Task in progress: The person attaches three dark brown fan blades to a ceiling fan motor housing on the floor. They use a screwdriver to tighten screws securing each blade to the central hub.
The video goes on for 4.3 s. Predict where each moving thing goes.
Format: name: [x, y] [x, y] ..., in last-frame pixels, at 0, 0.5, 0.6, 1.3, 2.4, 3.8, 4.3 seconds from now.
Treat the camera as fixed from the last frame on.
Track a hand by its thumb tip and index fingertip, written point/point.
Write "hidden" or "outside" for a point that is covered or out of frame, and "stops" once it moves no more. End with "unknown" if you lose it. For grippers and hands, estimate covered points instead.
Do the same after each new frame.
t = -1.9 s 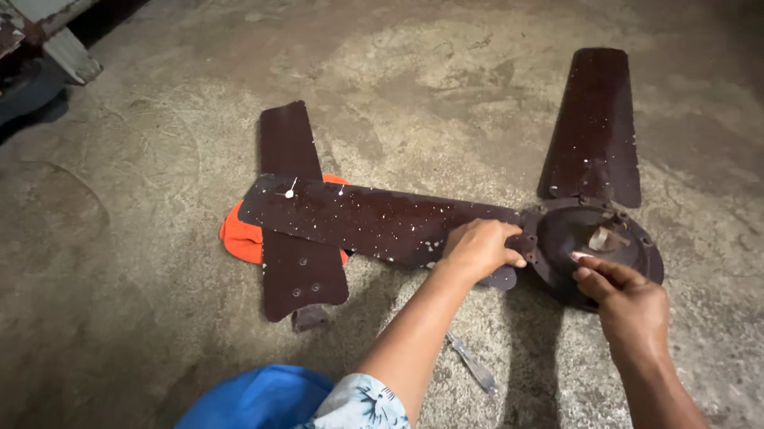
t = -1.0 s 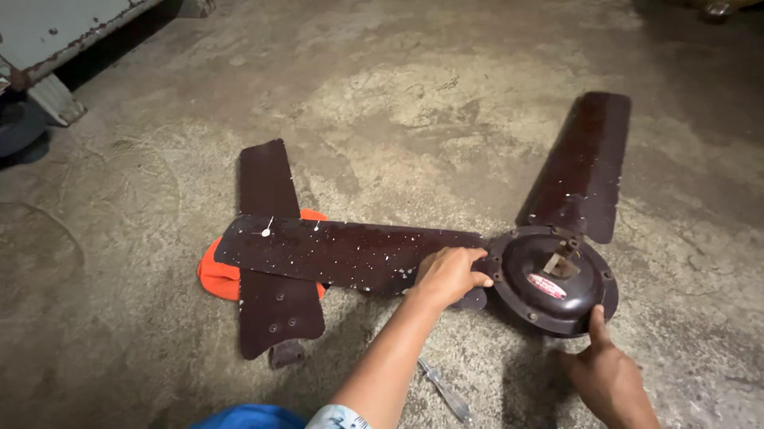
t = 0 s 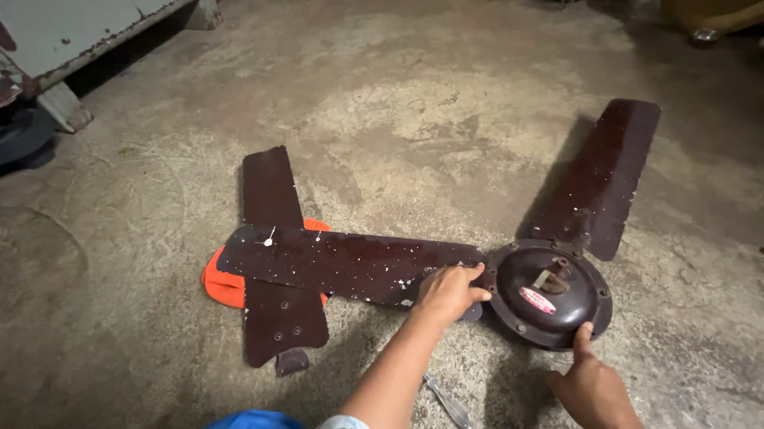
left hand: [489, 296]/[480, 265] [486, 291]/[481, 267] [487, 291]/[481, 269] [483, 288]/[484, 269] [479, 286]/[486, 269] [471, 289]/[478, 276] [470, 287]/[483, 274]
right hand: [552, 376]/[593, 325] [571, 347]/[573, 326] [553, 323]/[551, 306] [504, 286]/[493, 284] [499, 281]/[503, 278] [495, 286]/[503, 281] [499, 285]/[496, 284]

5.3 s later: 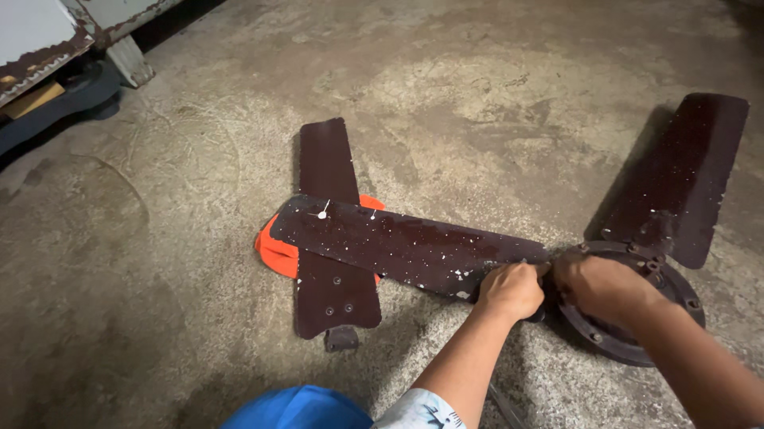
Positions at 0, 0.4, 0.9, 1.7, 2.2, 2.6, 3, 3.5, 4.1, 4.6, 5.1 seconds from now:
left hand: [532, 284]/[540, 276] [536, 279]/[549, 265] [533, 273]/[548, 261] [532, 272]/[546, 259] [533, 272]/[548, 259] [533, 271]/[547, 258] [532, 271]/[545, 257] [550, 288]/[549, 256] [554, 284]/[550, 254] [553, 284]/[547, 257] [552, 286]/[546, 259]
right hand: [568, 288]/[568, 283] [569, 317]/[575, 313] [553, 338]/[553, 297] [559, 339]/[550, 300] [558, 350]/[554, 317] [576, 376]/[575, 352] [542, 370]/[547, 338] [565, 346]/[571, 333] [579, 339]/[592, 300] [597, 334]/[605, 305] [568, 366]/[564, 353]

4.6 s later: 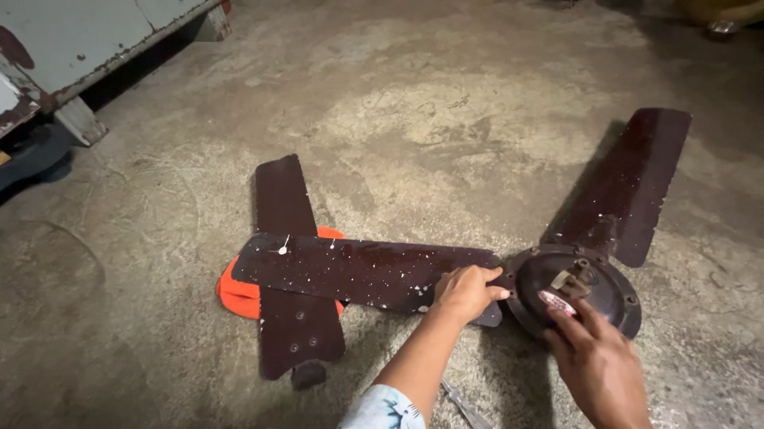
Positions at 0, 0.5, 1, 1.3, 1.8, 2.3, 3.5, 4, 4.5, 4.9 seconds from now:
left hand: [507, 295]/[500, 269] [507, 297]/[500, 271] [511, 297]/[497, 281] [512, 295]/[492, 289] [512, 297]/[495, 288] [515, 297]/[499, 283] [513, 299]/[495, 286] [494, 291]/[492, 288] [510, 295]/[489, 290] [512, 297]/[502, 282]
right hand: [550, 338]/[554, 309] [536, 373]/[532, 360] [525, 267]/[515, 262] [522, 274]/[516, 268] [518, 271]/[519, 270] [518, 274]/[514, 271] [515, 273]/[517, 269] [515, 273]/[522, 271] [516, 278]/[516, 271] [515, 272]/[518, 268]

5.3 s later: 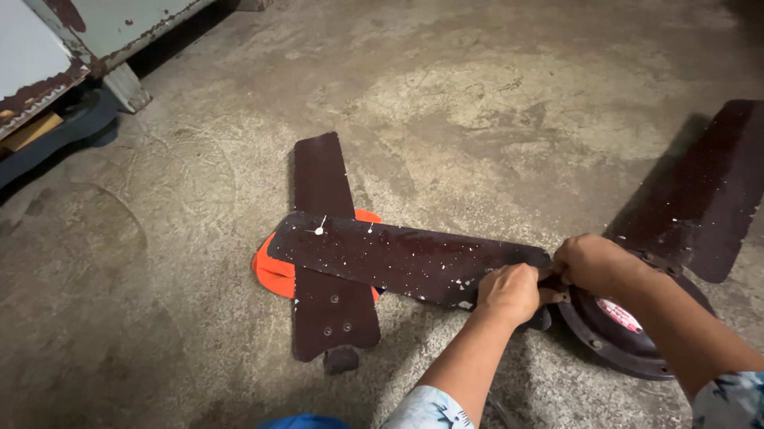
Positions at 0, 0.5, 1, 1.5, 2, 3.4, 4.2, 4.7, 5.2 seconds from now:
small metal screw: hidden hidden hidden hidden hidden hidden [514, 278] [551, 282] [537, 286]
left hand: [559, 297]/[542, 282] [555, 297]/[536, 288] [556, 291]/[538, 284] [560, 296]/[540, 283] [557, 295]/[538, 285] [562, 289]/[549, 266] [471, 241]/[516, 251] [500, 254]/[522, 252] [508, 252]/[526, 260]
right hand: [568, 277]/[563, 270] [562, 274]/[565, 271] [568, 275]/[561, 269] [566, 276]/[558, 271] [554, 274]/[568, 273] [589, 228]/[594, 221] [520, 289]/[522, 274] [565, 292]/[555, 283] [546, 298]/[543, 291]

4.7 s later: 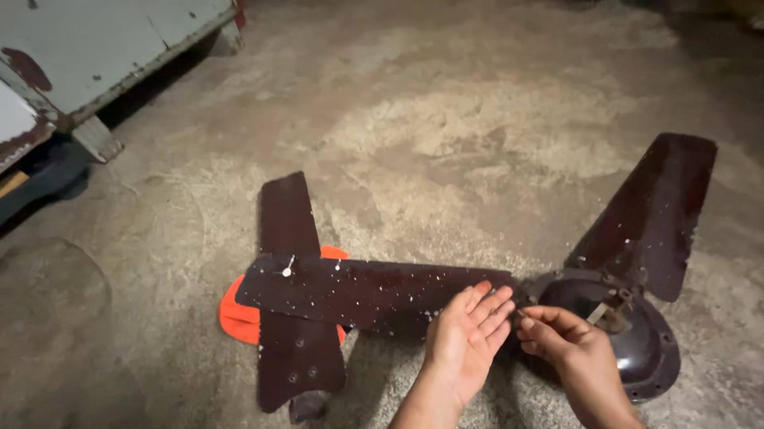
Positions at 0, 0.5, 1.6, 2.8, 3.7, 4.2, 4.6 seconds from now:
left hand: [465, 289]/[490, 284] [473, 287]/[495, 291] [525, 306]/[523, 297] [495, 298]/[501, 292] [511, 321]/[512, 324] [532, 362]/[526, 355] [538, 373]/[538, 369]
right hand: [533, 324]/[524, 314] [515, 331]/[513, 324] [527, 325]/[522, 312] [540, 328]/[532, 317] [542, 318]/[533, 311] [536, 314]/[542, 315] [540, 320]/[542, 313]

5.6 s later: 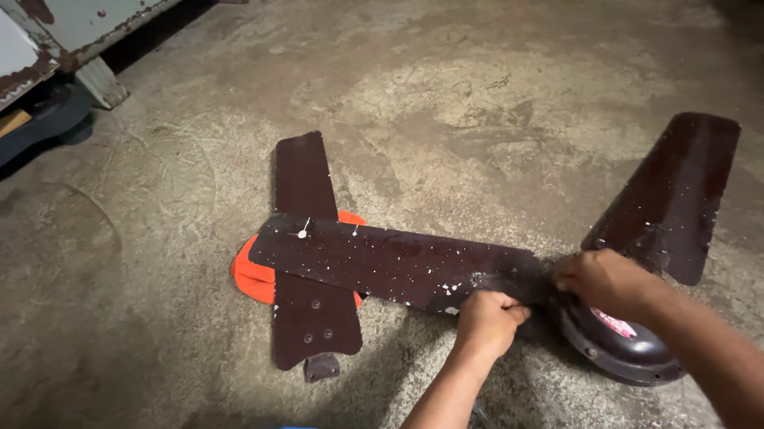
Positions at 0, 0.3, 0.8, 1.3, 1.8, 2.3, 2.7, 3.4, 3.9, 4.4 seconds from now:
right hand: [555, 282]/[553, 277] [560, 292]/[554, 293] [550, 298]/[545, 292] [551, 304]/[562, 297] [550, 282]/[562, 280] [552, 275]/[562, 277] [554, 273]/[562, 277] [552, 269]/[564, 276] [551, 288]/[554, 277] [570, 265]/[568, 263]

